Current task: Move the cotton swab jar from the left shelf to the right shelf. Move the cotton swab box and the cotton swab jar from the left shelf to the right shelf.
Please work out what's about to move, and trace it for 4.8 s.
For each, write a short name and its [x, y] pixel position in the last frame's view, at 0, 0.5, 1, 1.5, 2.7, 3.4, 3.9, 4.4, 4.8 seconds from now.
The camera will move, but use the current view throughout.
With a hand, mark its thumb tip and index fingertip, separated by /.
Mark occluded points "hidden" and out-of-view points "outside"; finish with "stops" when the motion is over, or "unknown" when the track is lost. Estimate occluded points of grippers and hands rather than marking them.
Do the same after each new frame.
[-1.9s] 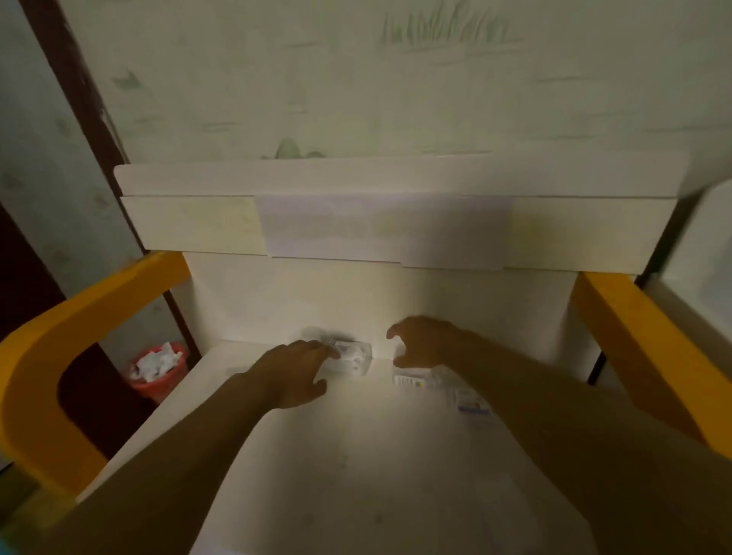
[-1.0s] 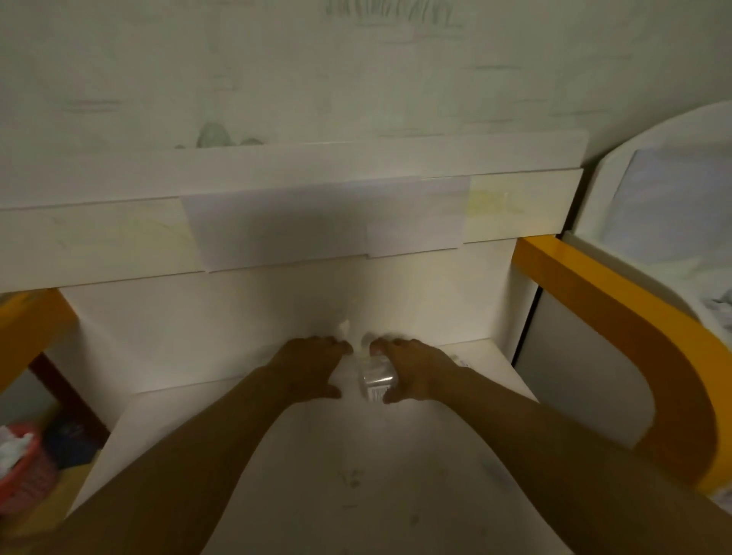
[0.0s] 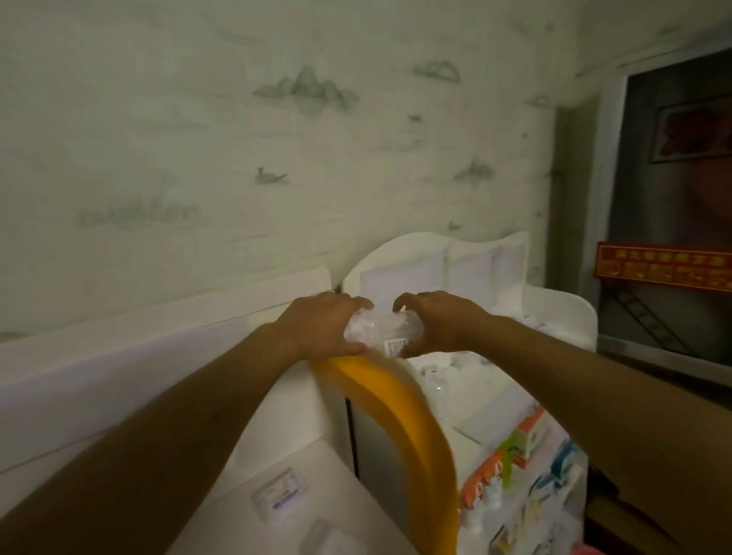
clear cotton swab jar: [363, 327] [527, 332] [512, 364] [493, 373] hidden hidden hidden [386, 403] [386, 403]
clear cotton swab jar with barcode: [400, 332] [581, 338] [591, 372] [534, 361] [474, 374] [450, 410] [459, 410] stops
left hand: [371, 346]/[375, 301] [542, 347]/[532, 311] [531, 373]/[517, 345] [507, 378]/[499, 357] [452, 375]/[436, 354] [446, 384]/[428, 367] [445, 370]/[431, 354] [425, 360]/[408, 338] [336, 402]/[318, 372]
right hand: [397, 356]/[393, 307] [590, 355]/[576, 316] [596, 379]/[582, 352] [539, 365]/[528, 344] [496, 372]/[470, 354] [478, 411]/[444, 385] [494, 407]/[452, 385] [447, 346]/[422, 330] [388, 353]/[360, 334]

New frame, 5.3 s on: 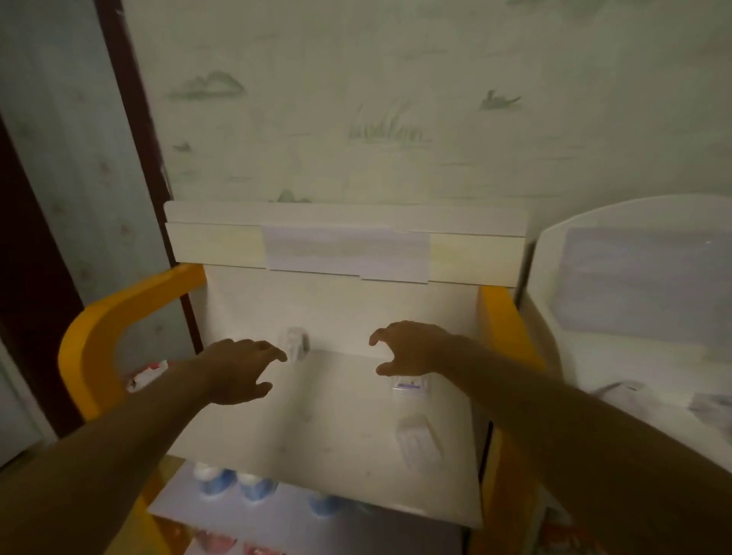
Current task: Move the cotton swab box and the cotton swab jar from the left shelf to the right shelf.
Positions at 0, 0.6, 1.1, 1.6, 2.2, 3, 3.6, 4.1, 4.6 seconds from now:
clear cotton swab jar: [295, 343] [295, 343] [296, 344] [309, 317] [442, 269] outside outside outside outside
cotton swab box with blue label: [408, 382] [408, 382] [395, 383] [380, 336] [531, 302] outside outside outside outside
left hand: [278, 381]/[291, 349] [295, 353]/[306, 331] [290, 353]/[310, 327] [313, 330]/[328, 304] [467, 282]/[492, 247] outside outside outside outside
right hand: [374, 367]/[371, 337] [382, 363]/[384, 342] [388, 399]/[398, 368] [369, 353]/[385, 322] [506, 314]/[530, 280] outside outside outside outside

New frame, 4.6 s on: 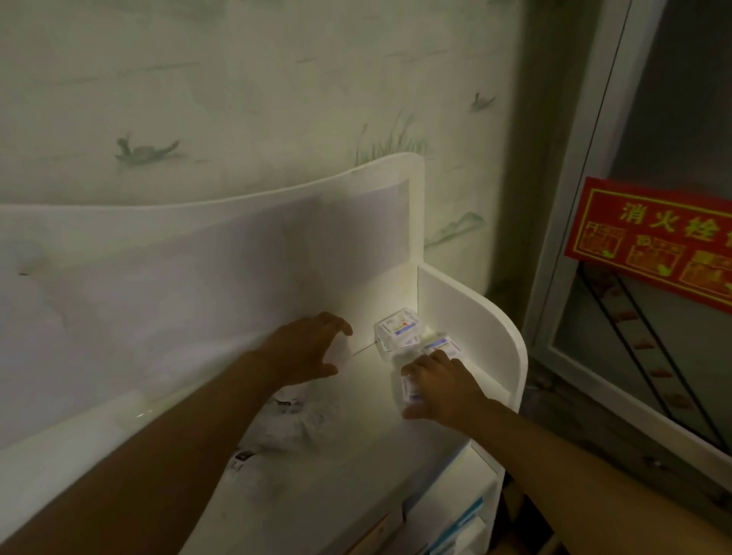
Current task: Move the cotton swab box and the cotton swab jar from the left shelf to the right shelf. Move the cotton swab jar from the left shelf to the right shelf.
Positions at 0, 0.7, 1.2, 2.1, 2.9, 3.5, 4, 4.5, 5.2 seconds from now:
clear cotton swab jar: [337, 352] [309, 381] stops
left hand: [341, 368]/[351, 329] [327, 367]/[341, 333] [136, 374]/[166, 327] unknown
right hand: [400, 409]/[405, 365] [393, 364]/[390, 331] [260, 345]/[255, 300] unknown

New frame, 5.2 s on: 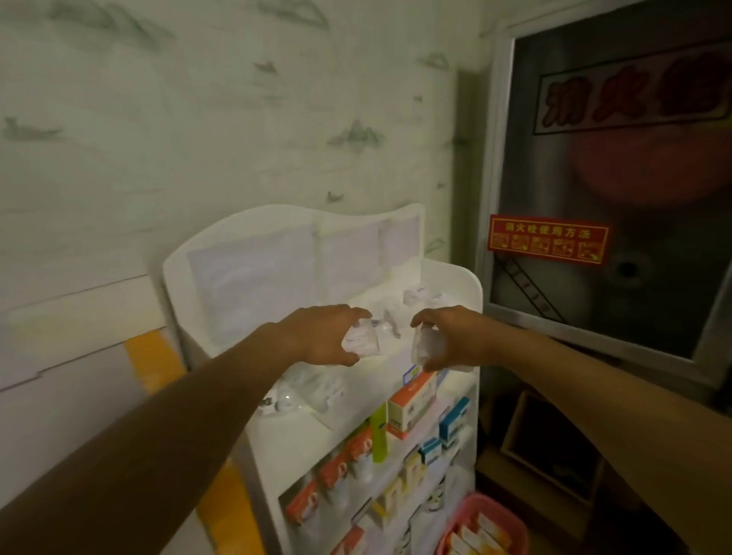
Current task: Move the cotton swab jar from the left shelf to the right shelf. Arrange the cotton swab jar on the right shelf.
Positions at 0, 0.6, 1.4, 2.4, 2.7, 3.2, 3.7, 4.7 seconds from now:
clear cotton swab box: [427, 344] [439, 331] [438, 304] [438, 293] stops
clear cotton swab box: [361, 339] [377, 319] [409, 289] [425, 284] [417, 285] stops
left hand: [363, 356]/[374, 309] [378, 330]/[381, 301] [412, 297]/[413, 276] [430, 282]/[424, 268] [415, 276]/[412, 267] [362, 276]/[359, 267] [290, 354]/[278, 337] [280, 373]/[252, 363]
right hand: [419, 368]/[409, 322] [433, 339]/[425, 315] [437, 311]/[430, 295] [438, 297]/[430, 285] [429, 285]/[421, 278] [384, 263]/[372, 254] [325, 344]/[308, 336] [300, 374]/[280, 363]

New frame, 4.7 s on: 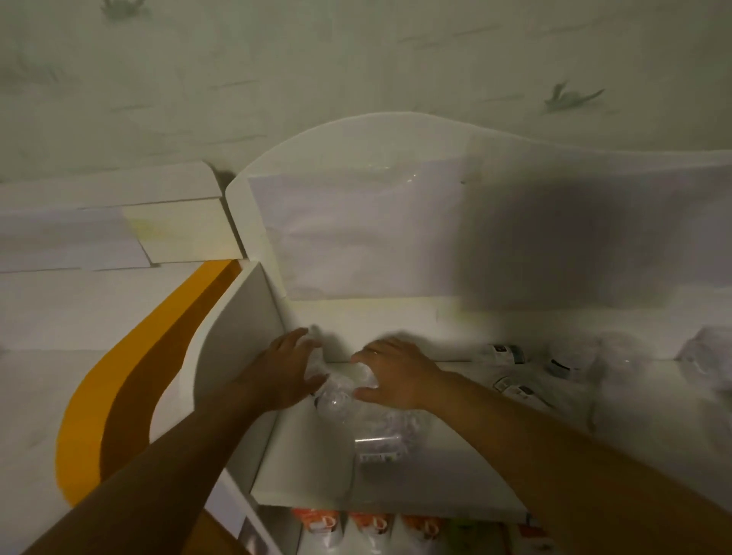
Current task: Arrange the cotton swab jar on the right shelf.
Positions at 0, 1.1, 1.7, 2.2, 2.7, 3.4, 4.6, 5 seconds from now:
clear cotton swab jar: [315, 360] [382, 351] [421, 351] [415, 353] [414, 358] [338, 367] hidden [328, 354]
clear cotton swab jar with barcode: [387, 438] [467, 441] [491, 432] [513, 424] stops
cotton swab jar with black label: [335, 396] [406, 398] [442, 404] [440, 404] [435, 406] [382, 370] [384, 362] [384, 362]
clear cotton swab jar with barcode: [361, 375] [469, 356] [508, 356] stops
left hand: [332, 373]/[321, 337] [403, 379]/[391, 331] [443, 382]/[432, 334] [420, 360]/[420, 323] [410, 371]/[426, 341] [336, 365]/[345, 334] [407, 327]/[415, 309] [500, 375]/[489, 338]
right hand: [351, 391]/[352, 355] [415, 416]/[413, 370] [456, 427]/[452, 372] [441, 397]/[447, 363] [419, 391]/[428, 368] [391, 381]/[378, 335] [455, 352]/[440, 320] [509, 395]/[500, 366]

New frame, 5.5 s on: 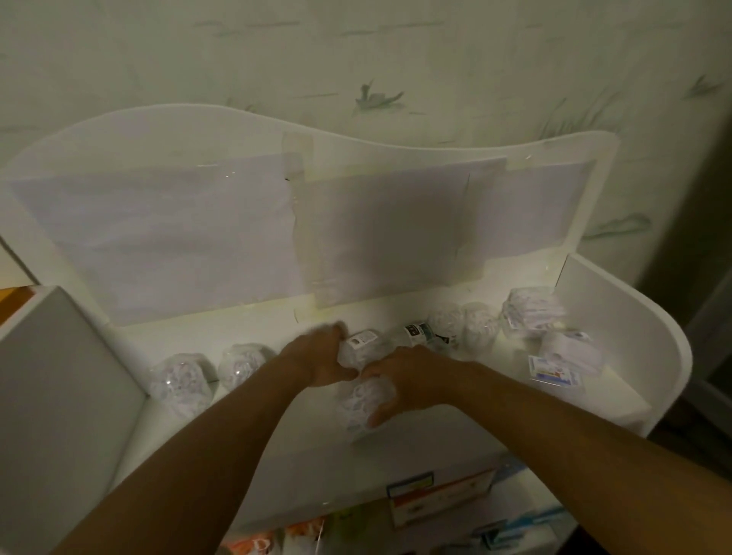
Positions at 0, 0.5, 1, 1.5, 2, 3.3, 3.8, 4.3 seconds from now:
clear cotton swab jar with barcode: [365, 404] [357, 382] [330, 389] [238, 452] [230, 451] [233, 437] stops
clear cotton swab jar with barcode: [361, 348] [319, 351] [254, 400] [158, 469] [151, 474] [147, 459] stops
left hand: [360, 376]/[348, 341] [325, 363]/[317, 324] [282, 392]/[265, 357] [186, 459]/[181, 407] [180, 463]/[173, 412] [210, 387]/[222, 350] [371, 383]/[384, 340] [397, 401]/[414, 325]
right hand: [368, 421]/[356, 376] [371, 409]/[352, 358] [336, 408]/[312, 358] [243, 473]/[231, 401] [226, 482]/[217, 407] [263, 394]/[282, 347] [438, 360]/[438, 328] [435, 365]/[432, 333]

